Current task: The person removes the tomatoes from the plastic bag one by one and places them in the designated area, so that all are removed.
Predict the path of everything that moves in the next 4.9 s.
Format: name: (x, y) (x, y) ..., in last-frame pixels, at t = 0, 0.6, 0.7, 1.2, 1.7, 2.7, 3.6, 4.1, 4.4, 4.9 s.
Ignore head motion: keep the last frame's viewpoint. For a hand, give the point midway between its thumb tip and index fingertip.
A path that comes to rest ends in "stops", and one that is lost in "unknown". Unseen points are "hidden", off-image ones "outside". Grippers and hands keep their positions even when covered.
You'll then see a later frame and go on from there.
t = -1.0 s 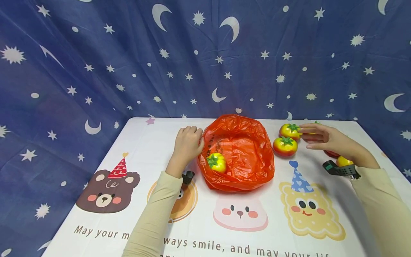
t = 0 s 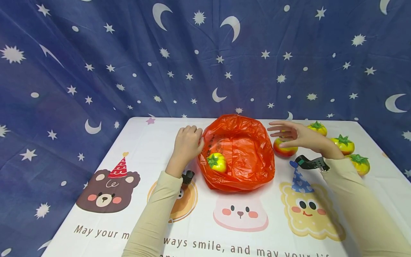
right hand: (273, 135) (256, 135) (253, 135) (242, 136) (231, 140) (220, 151) (218, 156) (218, 158) stops

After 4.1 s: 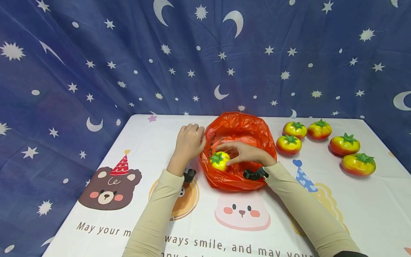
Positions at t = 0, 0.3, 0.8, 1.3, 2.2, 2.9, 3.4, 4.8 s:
yellow and red toy tomato: (220, 161) (220, 161) (220, 161) (220, 160) (221, 158) (223, 156) (225, 154) (234, 147)
right hand: (219, 156) (219, 157) (219, 158) (219, 158) (221, 155) (224, 153) (225, 150) (234, 145)

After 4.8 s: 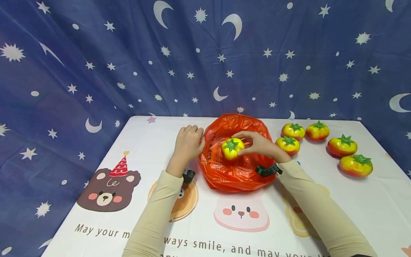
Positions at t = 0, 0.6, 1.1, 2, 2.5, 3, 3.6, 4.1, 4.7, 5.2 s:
yellow and red toy tomato: (233, 148) (240, 144) (246, 142) (258, 136) (269, 135) (281, 135) (297, 135) (311, 136) (320, 143) (321, 145)
right hand: (233, 146) (241, 142) (247, 139) (259, 134) (271, 132) (282, 131) (300, 133) (315, 134) (325, 141) (325, 144)

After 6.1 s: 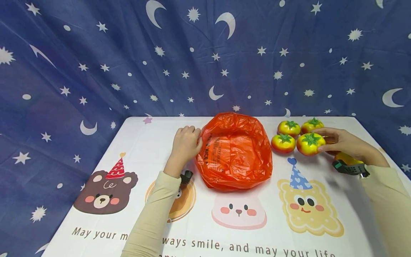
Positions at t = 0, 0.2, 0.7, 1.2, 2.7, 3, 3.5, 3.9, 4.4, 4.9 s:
right hand: (313, 142) (312, 143) (312, 145) (311, 146) (314, 145) (316, 145) (321, 143) (328, 142) (337, 138) (338, 136)

